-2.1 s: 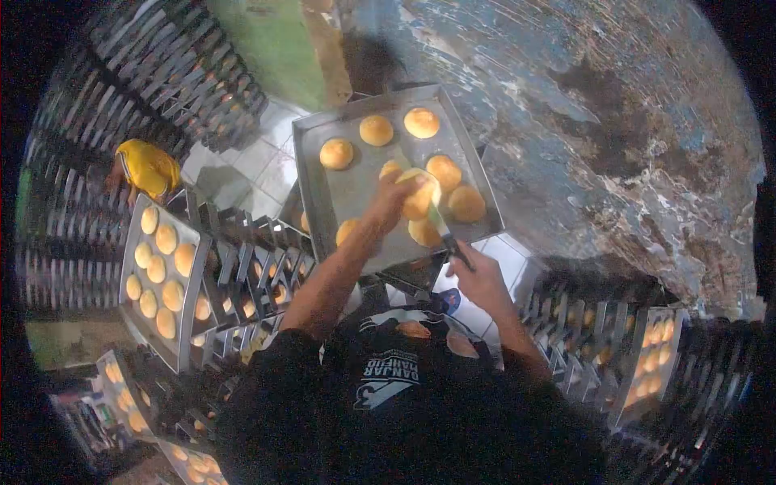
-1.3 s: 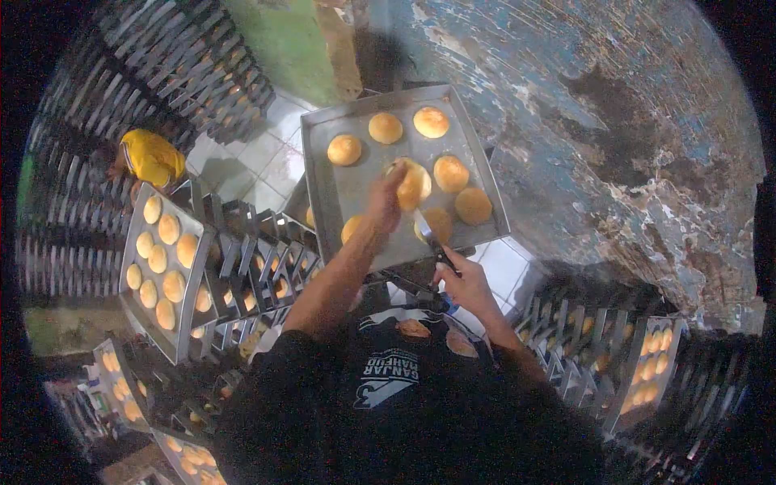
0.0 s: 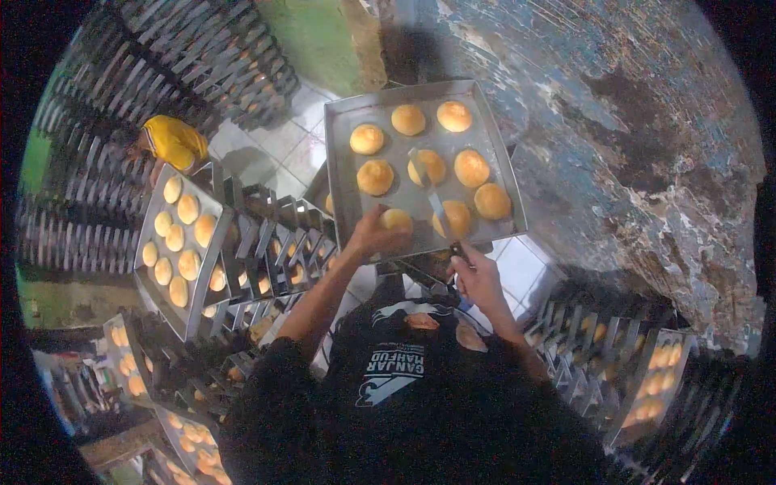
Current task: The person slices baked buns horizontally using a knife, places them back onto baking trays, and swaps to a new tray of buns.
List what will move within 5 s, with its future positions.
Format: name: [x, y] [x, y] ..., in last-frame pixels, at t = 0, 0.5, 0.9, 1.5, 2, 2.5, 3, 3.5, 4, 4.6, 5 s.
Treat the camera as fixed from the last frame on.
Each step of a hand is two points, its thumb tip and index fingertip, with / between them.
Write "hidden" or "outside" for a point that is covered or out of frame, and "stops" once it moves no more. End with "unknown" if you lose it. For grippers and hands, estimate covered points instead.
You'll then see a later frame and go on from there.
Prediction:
long knife with black handle: [439, 212] [435, 209] [441, 221] [443, 213] [431, 207] [428, 223] [425, 233] [416, 238] [402, 236] [464, 249] [463, 248]
round golden bun: [395, 223] [397, 178] [409, 183] [415, 212] [409, 214] [409, 202] [407, 198] [403, 194] [400, 199] [377, 216] [377, 216]
left hand: [403, 227]/[390, 213] [383, 153]/[403, 153] [403, 159]/[420, 158] [423, 185]/[438, 182] [419, 184]/[428, 183] [410, 168]/[423, 172] [410, 171]/[419, 166] [394, 167]/[406, 171] [382, 177]/[397, 177] [372, 150]/[362, 142] [379, 138]/[370, 120]
right hand: [457, 259]/[456, 238] [441, 258]/[447, 236] [443, 281]/[454, 258] [438, 269]/[448, 246] [430, 263]/[442, 240] [436, 267]/[441, 240] [433, 279]/[440, 251] [422, 277]/[430, 253] [410, 272]/[414, 254] [478, 304]/[475, 289] [471, 309]/[472, 292]

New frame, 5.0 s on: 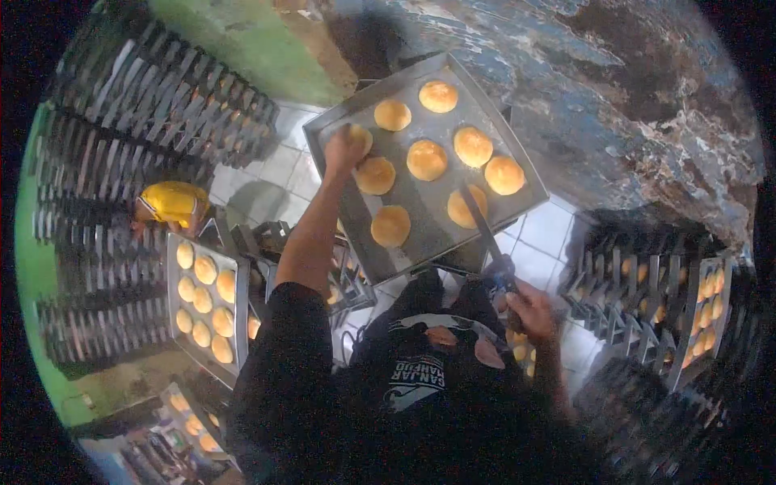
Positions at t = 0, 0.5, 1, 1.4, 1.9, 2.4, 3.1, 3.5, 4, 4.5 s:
long knife with black handle: [486, 235] [546, 254] [546, 330] [516, 384] [478, 379] [531, 409] [626, 410] [603, 300] [599, 140] [520, 81]
dark metal tray of buns: [521, 352] [521, 352] [521, 352] [521, 352] [521, 353] [536, 361] [520, 289] [394, 185] [440, 171] [437, 180]
round golden bun: hidden hidden hidden [546, 337] [546, 337] [561, 351] [475, 195] [310, 188] [349, 203] [360, 226]
round golden bun: hidden hidden hidden [506, 335] [506, 335] [517, 348] [454, 322] [416, 241] [460, 236] [454, 236]
round golden bun: hidden hidden hidden [525, 337] [525, 337] [537, 348] [461, 267] [367, 213] [408, 222] [409, 230]
round golden bun: hidden hidden hidden [500, 354] [500, 354] [507, 361] [519, 328] [453, 193] [482, 175] [474, 175]
round golden bun: hidden hidden hidden [525, 355] [525, 355] [532, 362] [531, 284] [389, 175] [431, 167] [437, 180]
left hand: [367, 143]/[353, 128] [380, 143]/[350, 124] [439, 134]/[417, 99] [539, 344]/[544, 327] [508, 328]/[511, 316] [525, 343]/[527, 333] [413, 321]/[419, 303] [387, 266]/[379, 254] [455, 280]/[439, 265] [490, 279]/[470, 270]
right hand: [510, 297]/[507, 279] [544, 311]/[543, 298] [528, 370]/[523, 366] [500, 392]/[495, 391] [461, 390]/[460, 389] [506, 423]/[503, 420] [568, 441]/[565, 441] [576, 342]/[572, 345] [605, 219]/[598, 214] [569, 152]/[572, 168]

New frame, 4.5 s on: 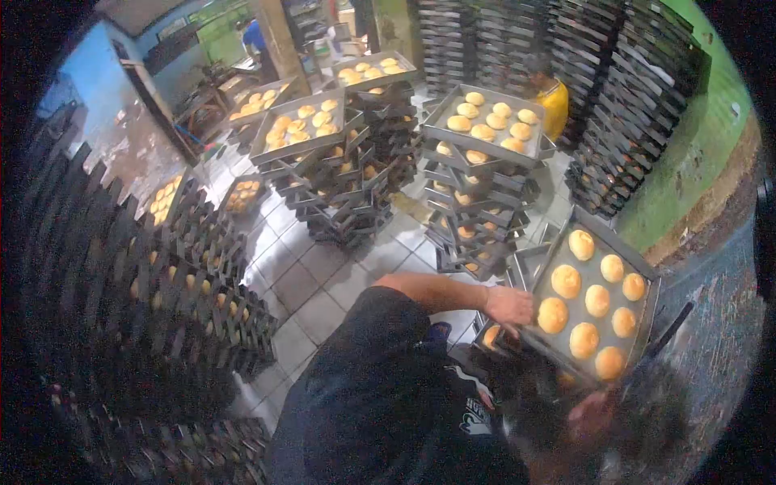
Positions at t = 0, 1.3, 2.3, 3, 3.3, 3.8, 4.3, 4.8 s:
long knife with black handle: [655, 348] [608, 333] [594, 310] [596, 301] [596, 302] [606, 294] [585, 317] [590, 305]
round golden bun: [581, 245] [586, 255] [595, 257] [594, 262] [594, 261] [590, 285] [584, 271] [587, 284]
left hand: [515, 339]/[527, 324] [582, 265]/[591, 241] [588, 223]/[603, 242] [595, 233]/[605, 248] [597, 234]/[605, 244] [602, 267]/[606, 272] [600, 255]/[602, 259] [601, 265]/[601, 270]
right hand: [606, 396]/[592, 402] [569, 348]/[566, 349] [570, 348]/[585, 336] [572, 340]/[586, 330] [572, 339]/[587, 329] [584, 331]/[593, 320] [570, 348]/[582, 336] [575, 330]/[586, 320]

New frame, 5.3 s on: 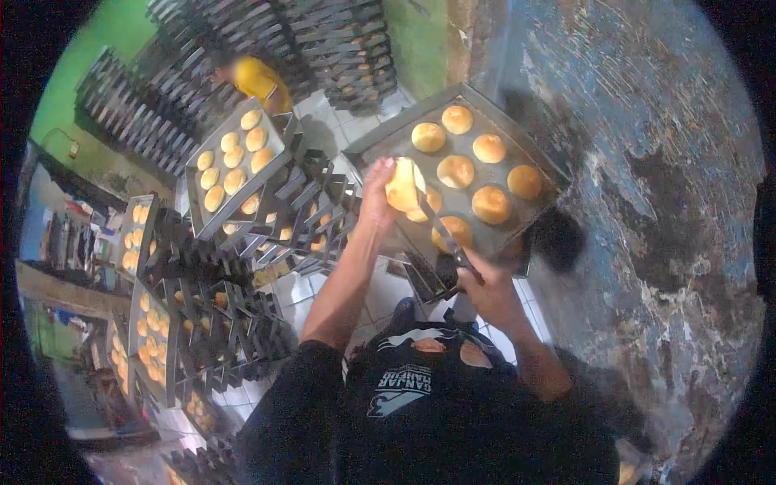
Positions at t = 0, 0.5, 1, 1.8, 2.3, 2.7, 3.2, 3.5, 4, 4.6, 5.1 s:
long knife with black handle: [441, 230] [439, 212] [418, 205] [508, 241] [497, 241] [494, 238] [496, 243] [489, 243] [487, 252] [485, 268] [479, 263]
round golden bun: [405, 186] [430, 189] [408, 171] [378, 157] stops
round golden bun: [451, 234] [451, 234] [451, 234] [456, 240] [457, 217] [453, 203] [462, 208] [455, 210] [460, 229] [456, 224] [473, 227]
left hand: [391, 159]/[401, 158] [407, 166]/[424, 167] [381, 149]/[402, 150] [451, 237]/[459, 217] [447, 210]/[452, 195] [428, 187]/[445, 175] [450, 187]/[459, 176] [454, 197]/[457, 179] [461, 218]/[451, 189] [460, 206]/[455, 179] [467, 207]/[474, 199]
right hand: [460, 268]/[459, 247] [446, 244]/[448, 227] [425, 229]/[429, 209] [506, 300]/[504, 289] [502, 288]/[503, 266] [505, 297]/[503, 274] [509, 294]/[504, 274] [503, 297]/[502, 272] [498, 290]/[495, 274] [499, 309]/[498, 287] [478, 288]/[482, 270]

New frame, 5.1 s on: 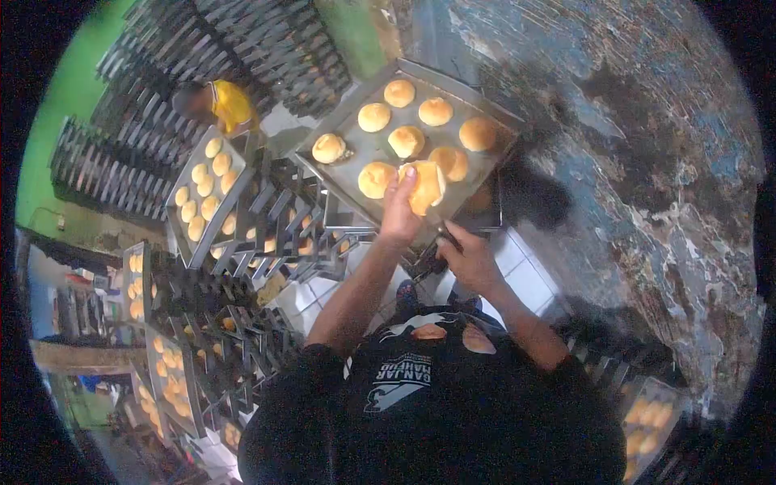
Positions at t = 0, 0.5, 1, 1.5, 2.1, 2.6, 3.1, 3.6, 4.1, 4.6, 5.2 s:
long knife with black handle: [436, 221] [517, 235] [456, 199] [417, 181] [434, 197] [425, 184] [422, 209] [422, 206] [406, 220] [447, 242] [505, 226]
round golden bun: [422, 187] [416, 217] stops
round golden bun: [377, 181] [377, 181] [388, 181] [369, 162] [393, 172] [403, 183] [387, 182] [402, 181] [372, 170] [358, 170] [359, 177]
left hand: [408, 168]/[416, 160] [384, 164]/[389, 164] [399, 191]/[382, 170] [346, 149]/[366, 140] [379, 156]/[385, 143] [400, 172]/[399, 151] [387, 168]/[383, 140] [397, 165]/[395, 145] [358, 151]/[361, 141] [339, 143]/[350, 148] [459, 169]/[452, 151]
right hand: [440, 245]/[443, 228] [531, 291]/[527, 287] [478, 261]/[473, 250] [449, 236]/[445, 220] [457, 238]/[451, 226] [448, 233]/[445, 214] [444, 255]/[442, 237] [434, 231]/[428, 215] [420, 249]/[422, 233] [474, 289]/[470, 292] [512, 271]/[506, 278]

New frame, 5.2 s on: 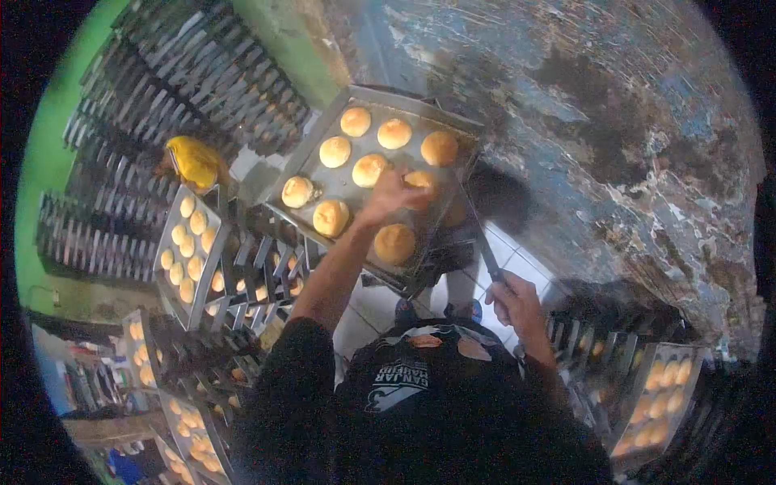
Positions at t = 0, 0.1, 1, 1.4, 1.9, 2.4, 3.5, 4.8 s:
long knife with black handle: [481, 240] [481, 234] [436, 212] [439, 206] [443, 228] [445, 224] [446, 239] [418, 176]
round golden bun: [421, 186] [424, 188] [391, 185] [407, 203] [389, 203] [419, 212] [422, 195] [411, 193]
left hand: [427, 190]/[416, 172] [433, 200]/[422, 179] [364, 174]/[379, 162] [392, 192]/[402, 171] [382, 194]/[387, 174] [410, 203]/[413, 181] [399, 175]/[407, 167] [338, 156]/[357, 148]
right hand: [497, 283]/[492, 290] [492, 279]/[488, 286] [458, 257]/[451, 244] [467, 253]/[458, 246] [473, 267]/[466, 255] [465, 260]/[457, 246] [456, 260]/[452, 260] [441, 223]/[440, 201]

